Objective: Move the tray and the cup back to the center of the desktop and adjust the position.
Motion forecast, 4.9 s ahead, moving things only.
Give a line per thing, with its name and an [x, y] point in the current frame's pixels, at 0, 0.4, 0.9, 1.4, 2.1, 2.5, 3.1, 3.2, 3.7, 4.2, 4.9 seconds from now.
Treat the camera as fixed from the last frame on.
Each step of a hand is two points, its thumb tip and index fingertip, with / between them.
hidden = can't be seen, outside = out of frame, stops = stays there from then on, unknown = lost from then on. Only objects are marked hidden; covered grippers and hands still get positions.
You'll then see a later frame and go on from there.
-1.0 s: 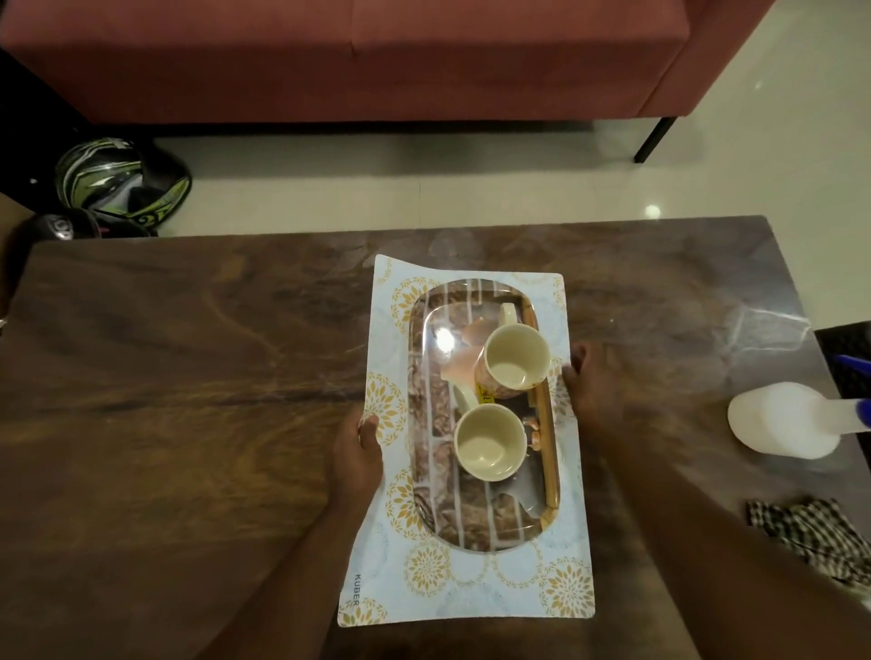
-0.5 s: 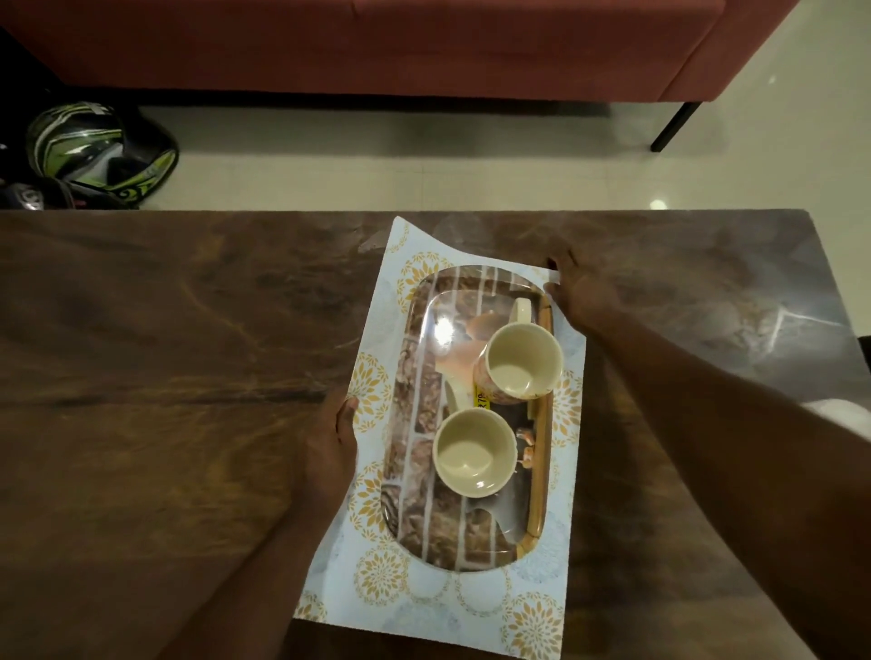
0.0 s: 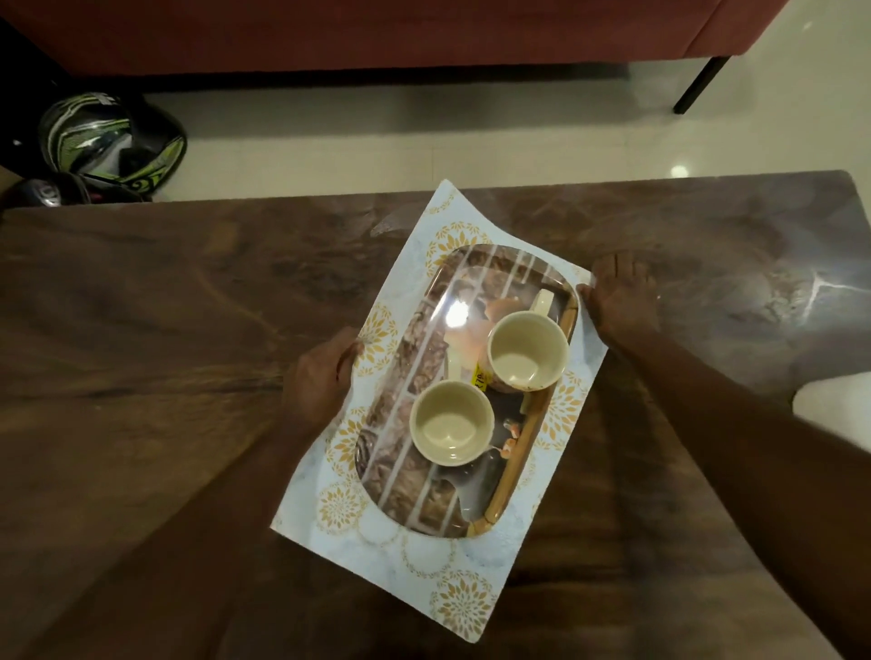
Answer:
pale blue floral placemat: [446, 415] [435, 408] [411, 431] [416, 409] stops
brick-patterned serving tray: [465, 391] [453, 393] [437, 435] [439, 435] [438, 394] [419, 403] [417, 392] stops
cream mug with red flowers: [525, 351] [514, 375] [485, 468] [481, 472] [486, 422] [459, 432] [443, 444] [443, 444] [445, 439] [455, 419] [486, 396]
cream mug: [452, 422] [417, 414] [379, 440] [384, 441] [389, 387] [364, 393] [346, 404] [346, 404] [328, 404] [314, 410] [321, 410]
left hand: [354, 343]/[356, 341] [364, 313]/[366, 306] [399, 318]/[391, 295] [285, 436]/[261, 402] [290, 408]/[279, 373] [278, 403]/[267, 371] [269, 390]/[257, 353] [343, 417]/[317, 354] [379, 422]/[340, 350] [380, 404]/[307, 347] [380, 408]/[355, 360]
right hand: [586, 285]/[608, 272] [588, 406]/[602, 364] [528, 553]/[566, 514] [552, 412]/[555, 383] [563, 378]/[565, 343] [549, 398]/[556, 357] [558, 376]/[571, 337] [458, 448]/[468, 385] [410, 447]/[425, 377] [417, 447]/[420, 395] [448, 425]/[442, 382]

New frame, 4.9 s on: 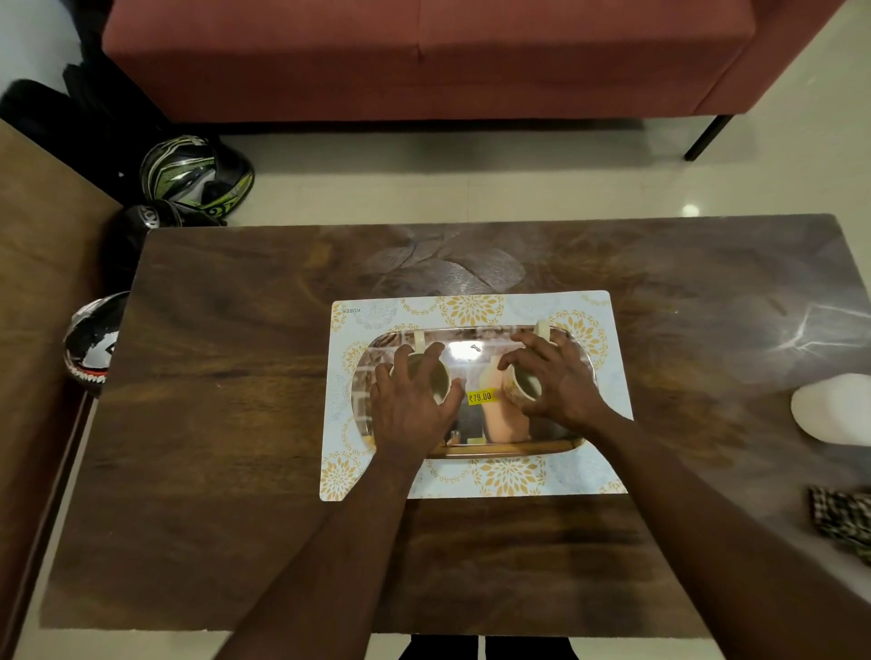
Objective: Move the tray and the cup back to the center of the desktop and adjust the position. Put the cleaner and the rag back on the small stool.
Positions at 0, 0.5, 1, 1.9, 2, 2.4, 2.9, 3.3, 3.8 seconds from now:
cream mug with red flowers: [538, 380] [538, 372] [523, 368] [523, 368] [523, 368] [523, 368] hidden hidden hidden
cream mug: [422, 378] [421, 381] [470, 389] hidden hidden hidden hidden hidden hidden
white spray bottle with blue nozzle: [834, 410] [834, 410] [834, 410] [802, 390] [812, 393] outside outside outside outside
checkered rag: [842, 520] [842, 520] [842, 520] [808, 516] [819, 516] outside outside outside outside
left hand: [459, 383]/[435, 348] [461, 380]/[430, 339] [733, 371]/[718, 323] outside outside outside outside outside outside
right hand: [510, 399]/[504, 366] [499, 390]/[500, 345] [747, 444]/[757, 406] [842, 564]/[846, 500] [849, 557]/[854, 501] outside outside outside outside

